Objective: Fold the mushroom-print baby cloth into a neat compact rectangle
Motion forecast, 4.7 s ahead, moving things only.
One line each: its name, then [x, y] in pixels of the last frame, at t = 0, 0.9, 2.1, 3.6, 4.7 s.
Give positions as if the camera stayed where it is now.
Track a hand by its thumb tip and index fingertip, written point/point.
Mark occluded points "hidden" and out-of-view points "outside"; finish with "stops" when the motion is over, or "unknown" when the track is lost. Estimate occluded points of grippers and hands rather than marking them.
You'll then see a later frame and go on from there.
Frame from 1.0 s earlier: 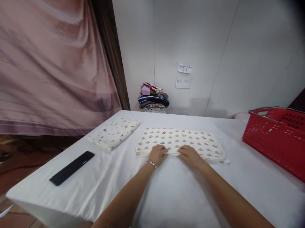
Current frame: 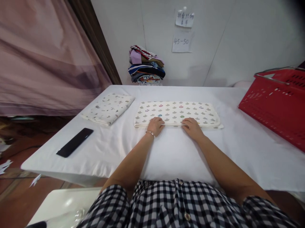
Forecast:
left hand: [164, 126]/[165, 124] [165, 124]/[166, 126] [165, 124]/[166, 125] [165, 126]/[166, 122] [151, 124]/[154, 121]
right hand: [183, 125]/[180, 124] [181, 125]/[178, 126] [180, 124]/[178, 124] [180, 124]/[178, 123] [177, 125]/[175, 125]

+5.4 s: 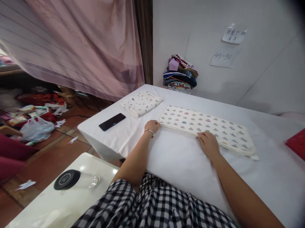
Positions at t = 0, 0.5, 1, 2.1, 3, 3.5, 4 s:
left hand: [159, 124]/[159, 126] [159, 125]/[160, 126] [160, 123]/[159, 125] [162, 119]/[157, 117] [164, 119]/[160, 120] [165, 114]/[164, 118] [166, 111]/[167, 116]
right hand: [200, 137]/[197, 135] [200, 137]/[197, 135] [199, 137]/[196, 135] [201, 131]/[198, 126] [199, 130]/[197, 126] [190, 123]/[189, 120] [192, 119]/[193, 115]

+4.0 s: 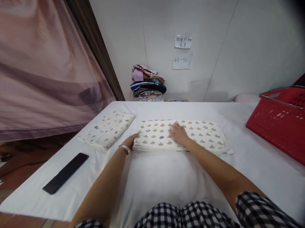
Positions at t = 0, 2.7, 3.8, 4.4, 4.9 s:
cream mushroom-print baby cloth: [180, 136] [205, 133] [170, 129] stops
left hand: [140, 133]/[143, 138] [200, 137]/[195, 130] [160, 114]/[157, 111] [170, 146]/[168, 141] [168, 143]/[169, 144]
right hand: [170, 131]/[170, 126] [227, 125]/[225, 125] [196, 145]/[192, 140] [189, 132]/[183, 131] [192, 129]/[186, 129]

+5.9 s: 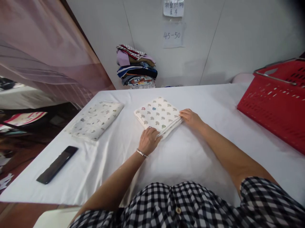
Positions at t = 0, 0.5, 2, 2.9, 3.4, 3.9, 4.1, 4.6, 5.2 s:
left hand: [161, 136]/[160, 134] [156, 132]/[157, 131] [155, 132]/[158, 129] [158, 135]/[161, 134] [159, 138]/[159, 133] [144, 122]/[143, 122] [146, 122]/[145, 121] [141, 117]/[141, 116] [136, 113]/[137, 112]
right hand: [183, 116]/[178, 116] [180, 117]/[177, 117] [181, 114]/[178, 112] [181, 116]/[181, 113] [166, 124]/[165, 119] [151, 139]/[150, 130] [156, 138]/[154, 134] [154, 134]/[155, 135] [157, 142]/[152, 136]

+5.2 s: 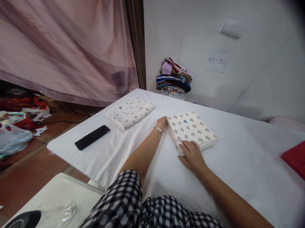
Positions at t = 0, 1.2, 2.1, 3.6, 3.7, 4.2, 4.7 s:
cream mushroom-print baby cloth: [191, 130] [191, 130] [191, 137] stops
right hand: [182, 155]/[179, 147] [183, 155]/[178, 148] [207, 152]/[212, 142] [174, 145]/[172, 141] [172, 146]/[171, 141] [178, 142]/[177, 142] [179, 142]/[177, 140]

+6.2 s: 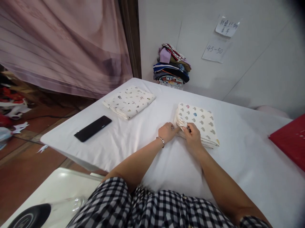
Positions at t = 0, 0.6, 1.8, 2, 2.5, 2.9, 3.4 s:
left hand: [178, 128]/[173, 128] [178, 129]/[174, 129] [179, 127]/[175, 123] [181, 128]/[174, 124] [178, 131]/[175, 125] [176, 131]/[173, 122] [176, 132]/[176, 121]
right hand: [184, 128]/[184, 128] [186, 126]/[188, 130] [186, 131]/[183, 127] [182, 132]/[179, 130] [187, 115]/[183, 113] [183, 111]/[184, 106] [181, 113]/[180, 108]

